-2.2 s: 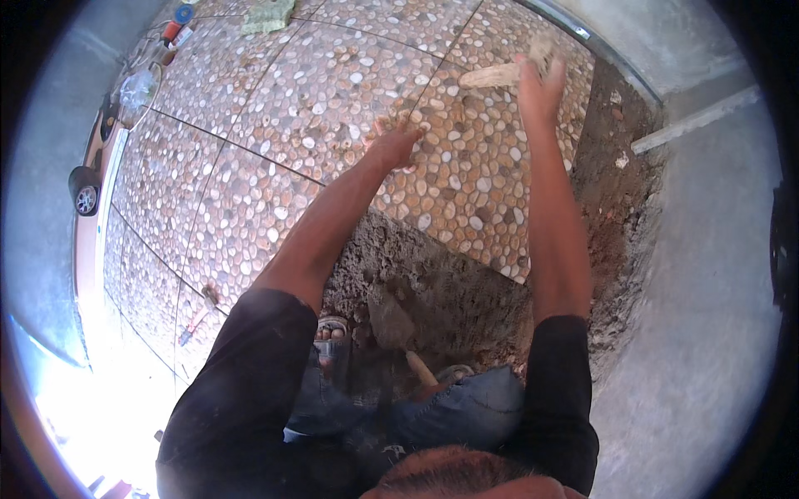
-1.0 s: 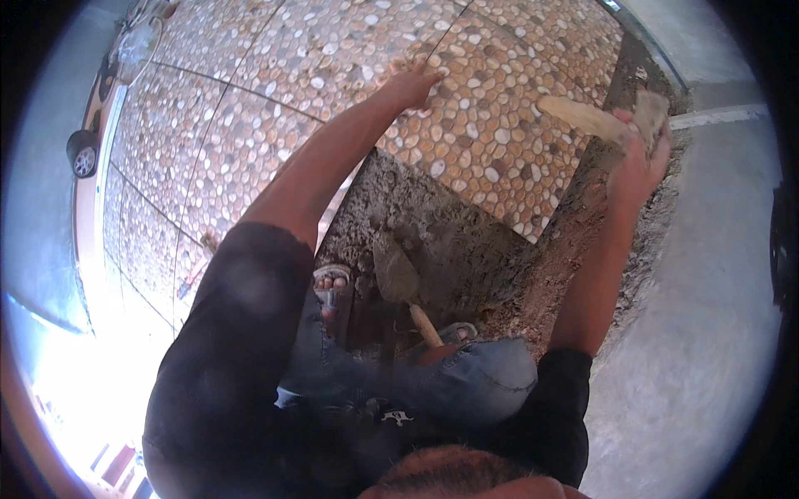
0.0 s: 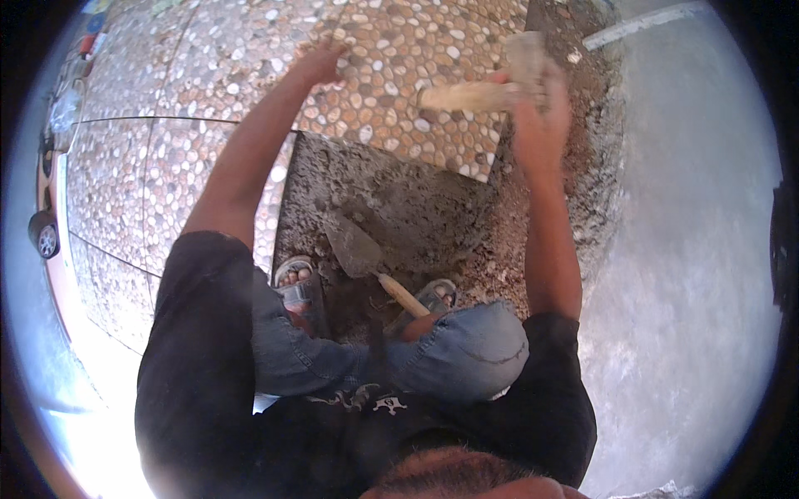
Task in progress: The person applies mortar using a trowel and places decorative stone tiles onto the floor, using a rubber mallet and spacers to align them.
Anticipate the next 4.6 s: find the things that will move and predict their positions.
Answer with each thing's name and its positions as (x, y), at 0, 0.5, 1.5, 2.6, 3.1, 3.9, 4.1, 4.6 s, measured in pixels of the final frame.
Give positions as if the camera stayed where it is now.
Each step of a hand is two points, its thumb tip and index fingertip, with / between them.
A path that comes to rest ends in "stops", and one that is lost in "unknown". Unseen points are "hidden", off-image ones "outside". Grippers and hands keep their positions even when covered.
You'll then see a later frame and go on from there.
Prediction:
wooden-handled mallet: (487, 95) (530, 121) outside (482, 2) (495, 94) (463, 113) (441, 107) (407, 198)
left hand: (339, 81)/(350, 42) (336, 83)/(349, 44) (342, 87)/(355, 47) (337, 89)/(350, 49) (334, 85)/(345, 47) (322, 80)/(341, 54) (326, 77)/(344, 51) (390, 176)/(400, 148)
right hand: (511, 89)/(526, 61) (552, 116)/(566, 94) outside outside (514, 81)/(534, 61) (486, 99)/(501, 76) (464, 90)/(478, 61) (470, 194)/(455, 175)

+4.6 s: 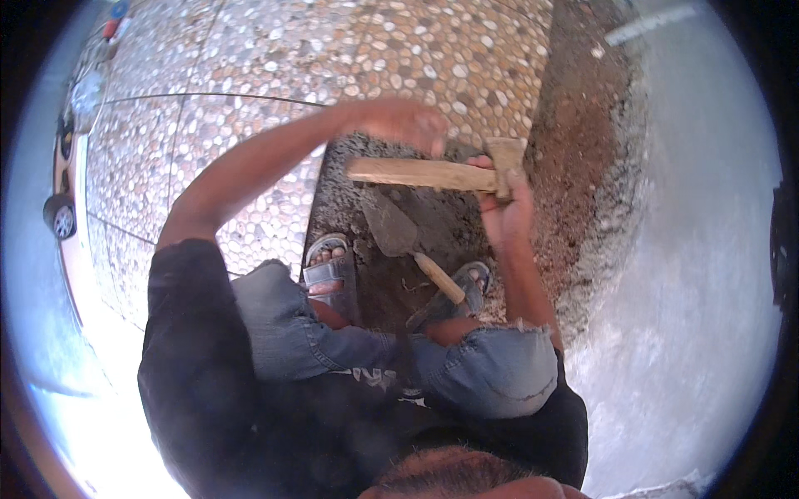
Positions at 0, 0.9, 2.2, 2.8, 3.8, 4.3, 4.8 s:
wooden-handled mallet: (447, 175) (242, 202) (260, 214) (253, 224) (248, 239) stops
mortar trowel: (404, 241) (510, 213) (550, 198) (557, 198) (542, 221) (469, 213) (351, 202)
left hand: (431, 153)/(438, 128) (262, 223)/(244, 223) (278, 240)/(263, 237) (275, 243)/(257, 239) (231, 211)/(210, 203) (202, 173)/(189, 165) (202, 169)/(194, 162)
right hand: (509, 171)/(494, 154) (518, 251)/(530, 236) (562, 231)/(572, 216) (569, 228)/(579, 215) (542, 247)/(539, 252) (472, 198)/(475, 208) (349, 180)/(356, 185)

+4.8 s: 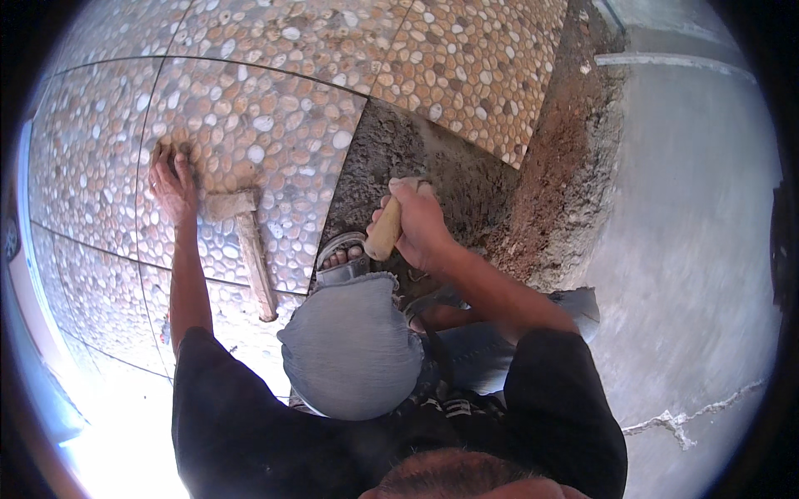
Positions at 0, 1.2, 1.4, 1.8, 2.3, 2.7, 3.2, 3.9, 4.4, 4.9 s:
mortar trowel: (397, 206) (420, 185) (414, 204) (391, 216) (447, 139) (466, 147) hidden hidden hidden hidden
left hand: (180, 155)/(166, 146) (184, 153)/(169, 146) (185, 152)/(169, 145) (183, 134)/(171, 125) (283, 5)/outside (280, 7)/outside outside (280, 9)/outside (272, 1)/outside (267, 1)/outside
right hand: (391, 182)/(392, 186) (427, 231)/(428, 219) (436, 243)/(436, 229) (418, 257)/(429, 255) (482, 148)/(488, 142) (514, 182)/(515, 174) outside outside outside outside

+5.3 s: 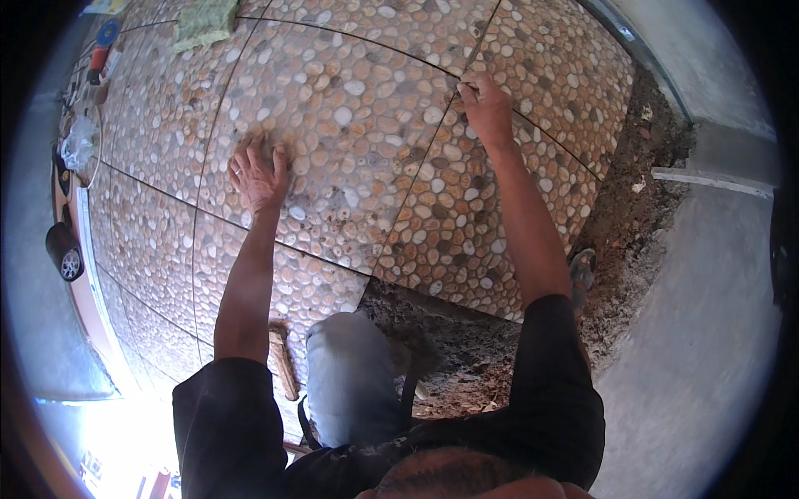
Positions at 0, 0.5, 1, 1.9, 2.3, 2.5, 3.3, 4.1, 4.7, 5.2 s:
left hand: (280, 150)/(257, 136) (279, 150)/(257, 137) (280, 149)/(257, 136) (281, 149)/(257, 135) (282, 149)/(258, 140) (292, 147)/(270, 137) (256, 191)/(258, 178) (229, 396)/(229, 394) (255, 389)/(255, 388) (303, 254)/(305, 252)
right hand: (461, 87)/(469, 81) (491, 79)/(501, 75) (477, 87)/(487, 83) (479, 91)/(485, 88) (495, 110)/(505, 100) (405, 156)/(406, 143) (351, 130)/(349, 116) (372, 118)/(361, 94) (310, 238)/(306, 216) (350, 253)/(348, 246)

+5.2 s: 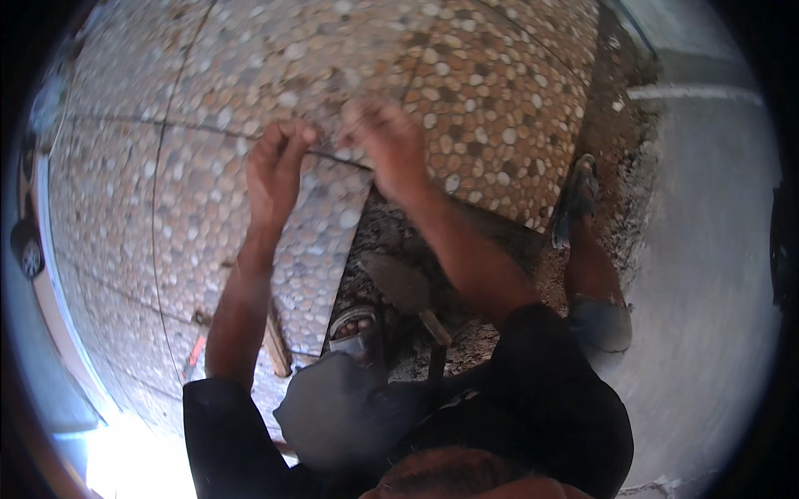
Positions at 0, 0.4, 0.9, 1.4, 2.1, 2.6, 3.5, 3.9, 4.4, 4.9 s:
left hand: (296, 135)/(298, 135) (255, 97)/(254, 93) (249, 102)/(248, 97) (255, 102)/(252, 96) (348, 159)/(341, 156) (387, 222)/(385, 214) (368, 251)/(371, 247) (343, 287)/(347, 278) (243, 396)/(235, 392) (250, 387)/(245, 386)
right hand: (359, 117)/(354, 117) (585, 72)/(588, 70) (580, 80)/(582, 75) (576, 81)/(581, 77) (360, 149)/(350, 142) (417, 152)/(413, 140) (385, 139)/(384, 133) (405, 138)/(404, 127) (411, 126)/(400, 99) (353, 196)/(356, 184)

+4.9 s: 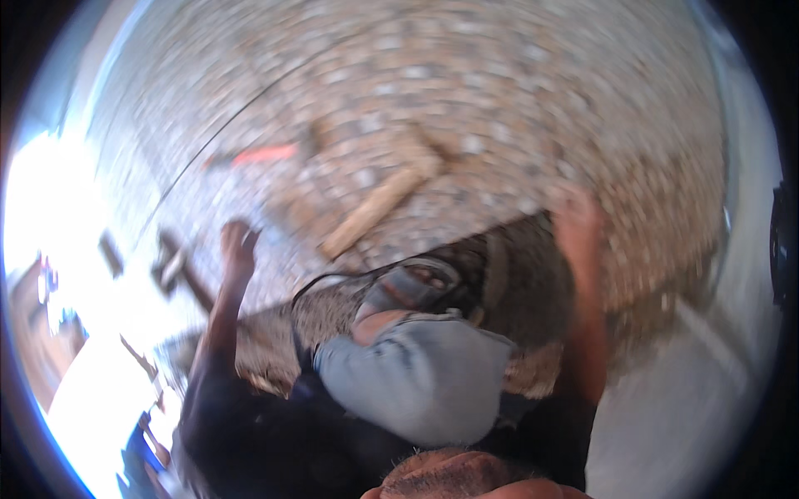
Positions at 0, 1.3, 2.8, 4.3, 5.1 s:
left hand: (257, 234)/(255, 229) (569, 48)/(562, 19) (568, 53)/(566, 26) (577, 60)/(570, 31) (589, 192)/(621, 190)
right hand: (558, 201)/(559, 194) (670, 155)/(670, 157) (665, 157)/(667, 159) (609, 208)/(626, 198) (610, 278)/(628, 267)

